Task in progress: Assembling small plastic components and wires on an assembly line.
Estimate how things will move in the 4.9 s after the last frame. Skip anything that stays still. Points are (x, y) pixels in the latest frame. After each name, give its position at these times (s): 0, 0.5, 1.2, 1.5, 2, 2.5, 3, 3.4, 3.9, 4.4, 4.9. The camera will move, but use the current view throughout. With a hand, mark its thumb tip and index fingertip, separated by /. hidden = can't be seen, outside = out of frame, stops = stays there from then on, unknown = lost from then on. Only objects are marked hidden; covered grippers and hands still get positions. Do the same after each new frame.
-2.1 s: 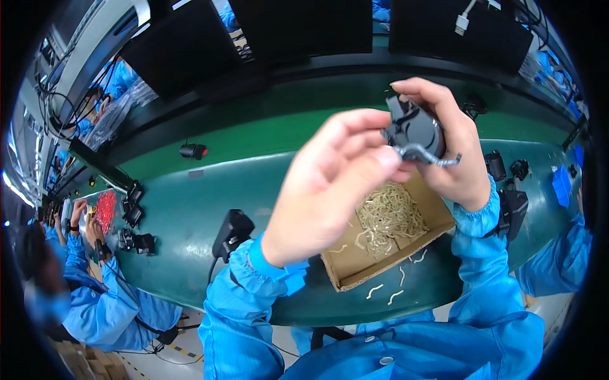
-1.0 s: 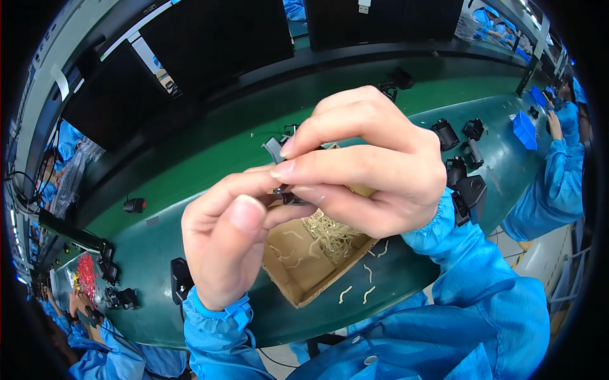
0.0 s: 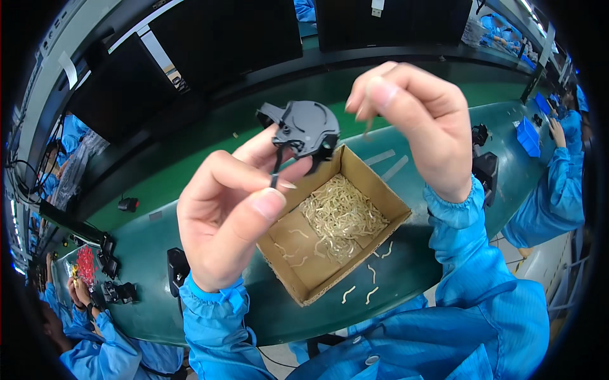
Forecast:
black plastic housing with wires: (304, 130) (292, 139) (305, 157) (295, 161) (288, 170) (287, 173) (271, 135) (253, 137) stops
black plastic housing with wires: hidden hidden hidden hidden hidden hidden hidden (303, 119) (308, 146) (269, 142) (303, 172)
left hand: (275, 195)/(266, 190) (281, 195)/(248, 136) (315, 201)/(278, 144) (285, 201)/(254, 141) (271, 205)/(272, 152) (279, 199)/(274, 142) (243, 152)/(247, 126) (238, 152)/(234, 139) (267, 147)/(278, 123) (270, 169)/(250, 110) (314, 211)/(302, 164)
right hand: (382, 100)/(365, 114) (327, 170)/(325, 128) (337, 157)/(347, 141) (317, 180)/(330, 133) (299, 217)/(326, 129) (303, 211)/(321, 134) (298, 153)/(302, 103) (307, 135)/(300, 98) (326, 174)/(288, 92) (321, 163)/(323, 109) (327, 175)/(321, 143)

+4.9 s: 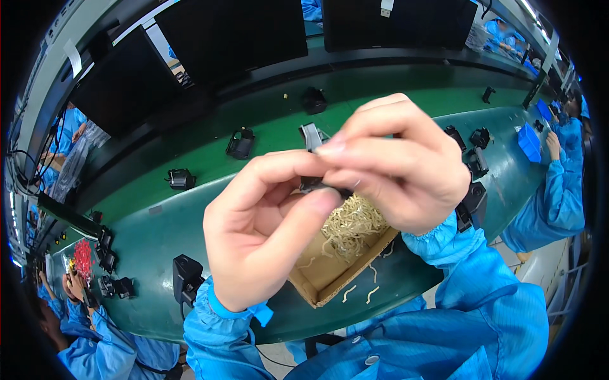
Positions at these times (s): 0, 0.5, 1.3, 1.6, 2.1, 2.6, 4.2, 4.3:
black plastic housing with wires: (316, 166) (307, 149) (303, 129) (303, 136) (317, 152) (299, 153) (225, 130) (225, 130)
left hand: (326, 206)/(316, 159) (306, 195)/(306, 173) (287, 175)/(277, 149) (301, 175)/(257, 111) (324, 192)/(294, 137) (272, 193)/(254, 122) (218, 146)/(198, 128) (221, 147)/(201, 129)
right hand: (339, 171)/(337, 138) (334, 188)/(322, 169) (338, 156)/(338, 115) (343, 151)/(346, 128) (346, 142)/(360, 135) (309, 196)/(330, 115) (341, 114)/(354, 99) (340, 115)/(353, 101)

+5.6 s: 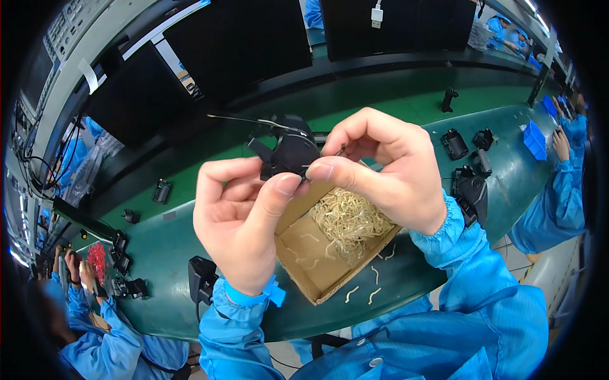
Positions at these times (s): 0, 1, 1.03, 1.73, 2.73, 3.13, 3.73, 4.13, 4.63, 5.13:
black plastic housing with wires: (289, 152) (299, 167) (300, 166) (332, 164) (306, 158) (306, 155) (318, 167) (316, 172) (298, 177) (313, 177)
left hand: (290, 179)/(260, 155) (311, 212)/(320, 194) (311, 212)/(320, 195) (295, 201)/(298, 190) (293, 184)/(266, 135) (303, 194)/(265, 144) (319, 207)/(288, 155) (321, 212)/(289, 168) (285, 218)/(250, 171) (285, 228)/(261, 158)
right hand: (324, 171)/(335, 158) (324, 209)/(322, 177) (323, 207)/(322, 176) (388, 112)/(366, 119) (329, 184)/(338, 148) (344, 166)/(346, 149) (344, 157)/(349, 141) (345, 158)/(355, 151) (323, 187)/(336, 159) (308, 243)/(332, 172)

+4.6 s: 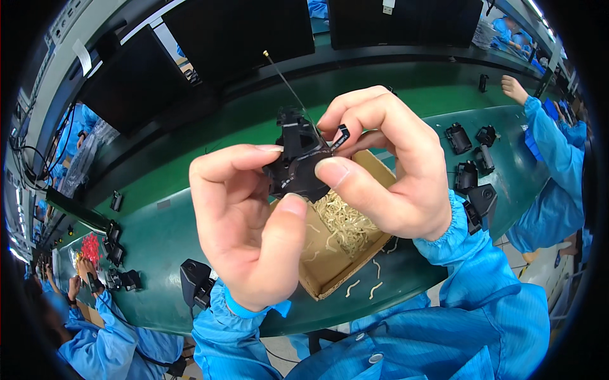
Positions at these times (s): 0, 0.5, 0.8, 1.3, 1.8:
black plastic housing with wires: (301, 161) (306, 164) (297, 176) (294, 173) (302, 153)
left hand: (291, 202)/(255, 148) (296, 212)/(268, 132) (289, 207)/(289, 156) (306, 208)/(287, 168) (287, 179)/(285, 118)
right hand: (333, 170)/(348, 140) (315, 231)/(346, 152) (311, 237)/(341, 170) (305, 219)/(334, 172) (314, 198)/(347, 145)

